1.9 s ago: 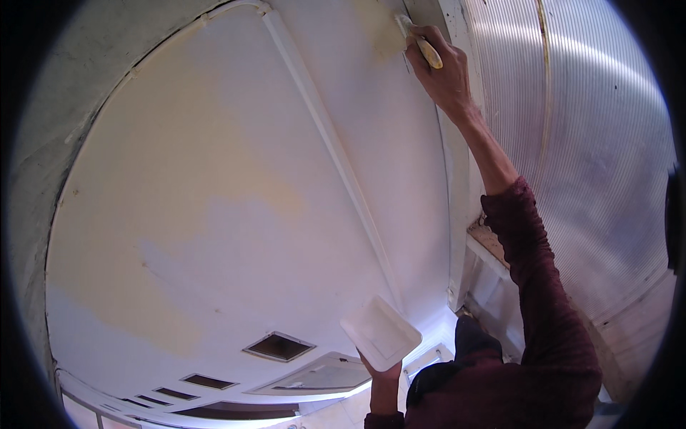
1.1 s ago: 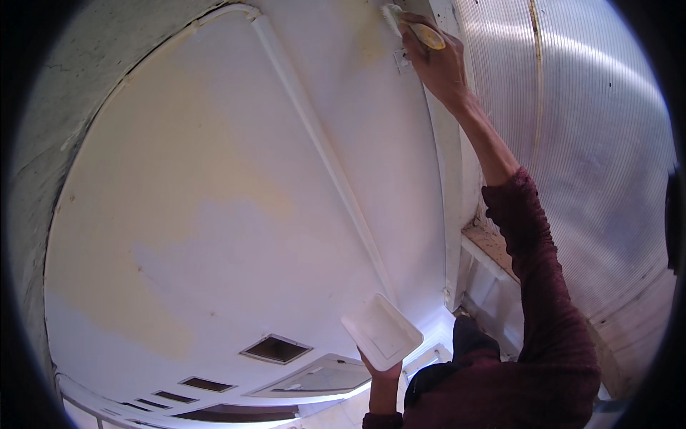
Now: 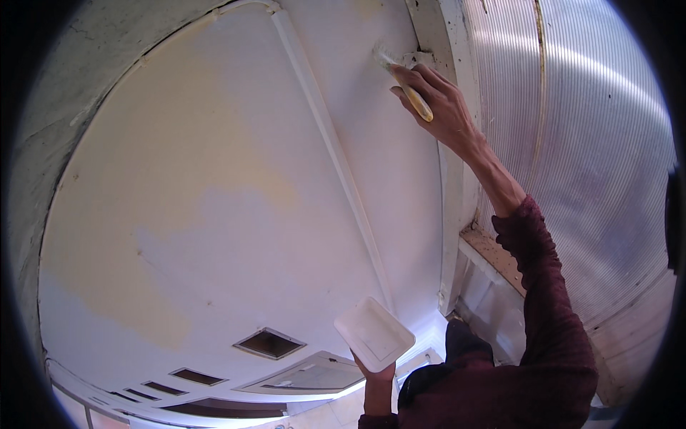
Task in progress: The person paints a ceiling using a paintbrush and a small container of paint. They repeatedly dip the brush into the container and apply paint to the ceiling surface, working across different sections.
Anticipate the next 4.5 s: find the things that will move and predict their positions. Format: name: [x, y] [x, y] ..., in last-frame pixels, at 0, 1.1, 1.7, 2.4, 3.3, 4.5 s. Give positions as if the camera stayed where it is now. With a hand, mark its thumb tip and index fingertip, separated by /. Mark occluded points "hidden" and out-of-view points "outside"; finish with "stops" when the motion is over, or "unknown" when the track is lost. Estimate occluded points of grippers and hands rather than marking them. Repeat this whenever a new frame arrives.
paintbrush with yellow handle: [405, 84] [429, 13] [411, 60] [432, 13] [426, 4] [423, 137]
right hand: [395, 96]/[392, 77] [434, 33]/[427, 14] [414, 81]/[394, 59] [383, 12]/outside [422, 14]/outside [425, 148]/[408, 130]

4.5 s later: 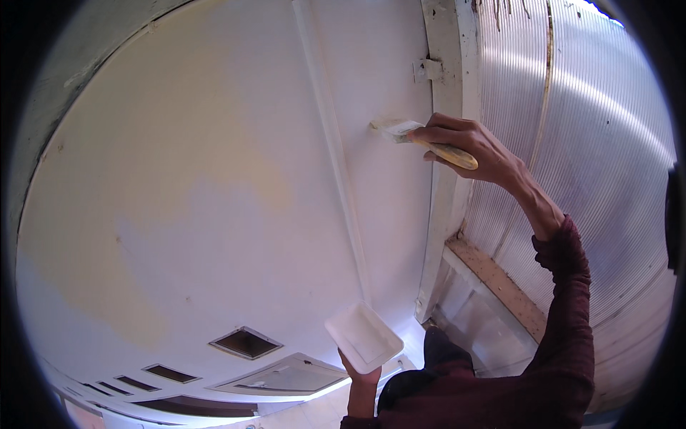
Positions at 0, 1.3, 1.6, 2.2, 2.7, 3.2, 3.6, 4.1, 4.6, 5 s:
paintbrush with yellow handle: [424, 142] [416, 246] [367, 298] [365, 310] [376, 285] [298, 134] [242, 7] [224, 69] [233, 50] [200, 63]
white rectangular plastic paint container: [363, 338] [360, 341] [362, 332] [358, 330] [355, 329] [354, 344] stops
left hand: [339, 340]/[351, 323] [334, 342]/[346, 323] [328, 338]/[346, 316] [325, 340]/[343, 319] [323, 333]/[336, 315] [325, 351]/[336, 330] stops
right hand: [425, 153]/[411, 133] [421, 233]/[412, 234] [359, 306]/[362, 297] [357, 318]/[360, 309] [373, 274]/[371, 276] [282, 143]/[282, 126] [226, 28]/[222, 8] [237, 65]/[191, 63] [245, 58]/[205, 54] [214, 64]/[174, 64]

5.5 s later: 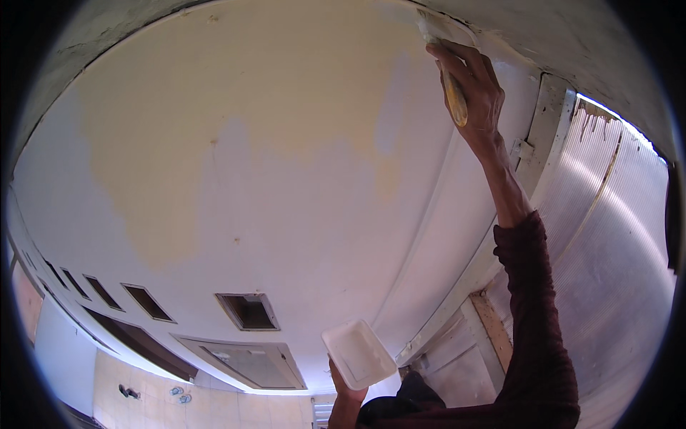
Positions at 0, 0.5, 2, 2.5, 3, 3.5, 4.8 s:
paintbrush with yellow handle: [446, 64] [414, 134] [413, 241] [452, 174] [392, 253] [455, 34] [438, 79]
right hand: [441, 70]/[428, 49] [413, 139]/[401, 120] [415, 246]/[403, 237] [443, 173]/[444, 161] [390, 250]/[382, 241] [446, 41]/[446, 23] [440, 83]/[433, 63]

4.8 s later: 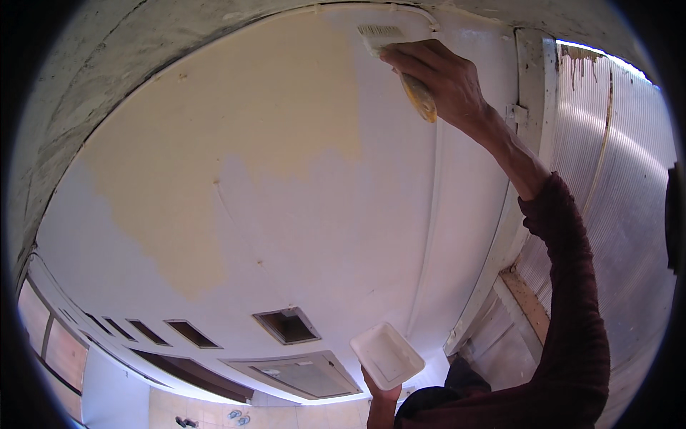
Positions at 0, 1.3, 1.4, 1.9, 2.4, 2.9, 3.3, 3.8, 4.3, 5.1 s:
paintbrush with yellow handle: [401, 70] [441, 55] [439, 76] [428, 249] [421, 102] [410, 271] [434, 187] [435, 188] [436, 302] [410, 322]
left hand: [363, 359]/[375, 344] [364, 356]/[378, 341] [365, 357]/[378, 342] [368, 360]/[382, 345] [369, 361]/[383, 347] [370, 361]/[383, 347] [369, 360]/[384, 345] [367, 358]/[382, 342] [363, 348]/[382, 330] [359, 352]/[377, 335]
right hand: [406, 72]/[390, 56] [435, 61]/[427, 45] [436, 81]/[427, 66] [430, 251]/[420, 242] [411, 112]/[404, 97] [416, 278]/[402, 271] [426, 194]/[420, 186] [436, 195]/[423, 185] [426, 312]/[424, 301] [404, 330]/[406, 322]

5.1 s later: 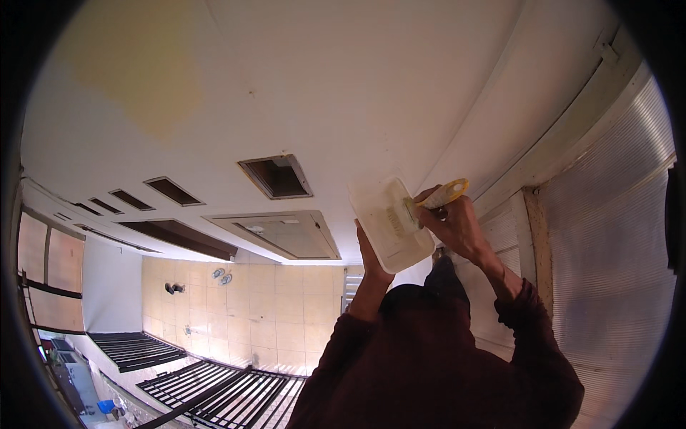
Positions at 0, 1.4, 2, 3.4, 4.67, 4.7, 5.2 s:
white rectangular plastic paint container: [391, 224] [377, 229] [370, 233] [360, 236] [368, 236] [367, 237] [361, 235]
left hand: [356, 221]/[380, 205] [342, 228]/[362, 211] [335, 234]/[356, 214] [326, 239]/[345, 217] [334, 237]/[353, 217] [333, 238]/[352, 218] [330, 237]/[347, 218]

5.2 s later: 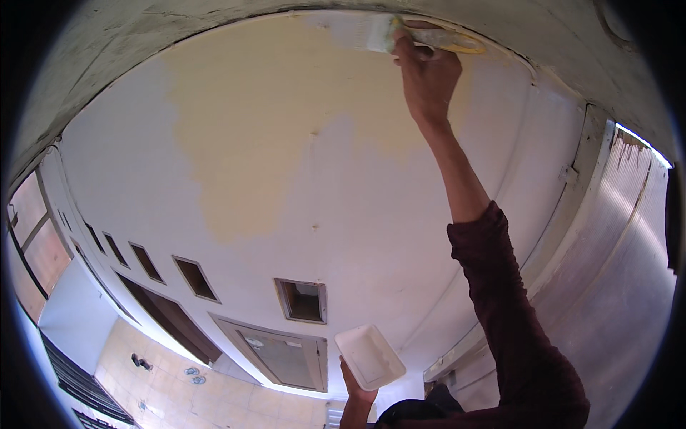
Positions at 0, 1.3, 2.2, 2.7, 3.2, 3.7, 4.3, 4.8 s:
paintbrush with yellow handle: [413, 36] [386, 39] [297, 55] [496, 92] [338, 76] [524, 107] [308, 85] [394, 81]
right hand: [395, 37]/[401, 33] [381, 45]/[384, 32] [302, 64]/[301, 50] [485, 88]/[489, 79] [341, 85]/[337, 69] [515, 100]/[518, 92] [311, 93]/[307, 82] [382, 89]/[381, 77]

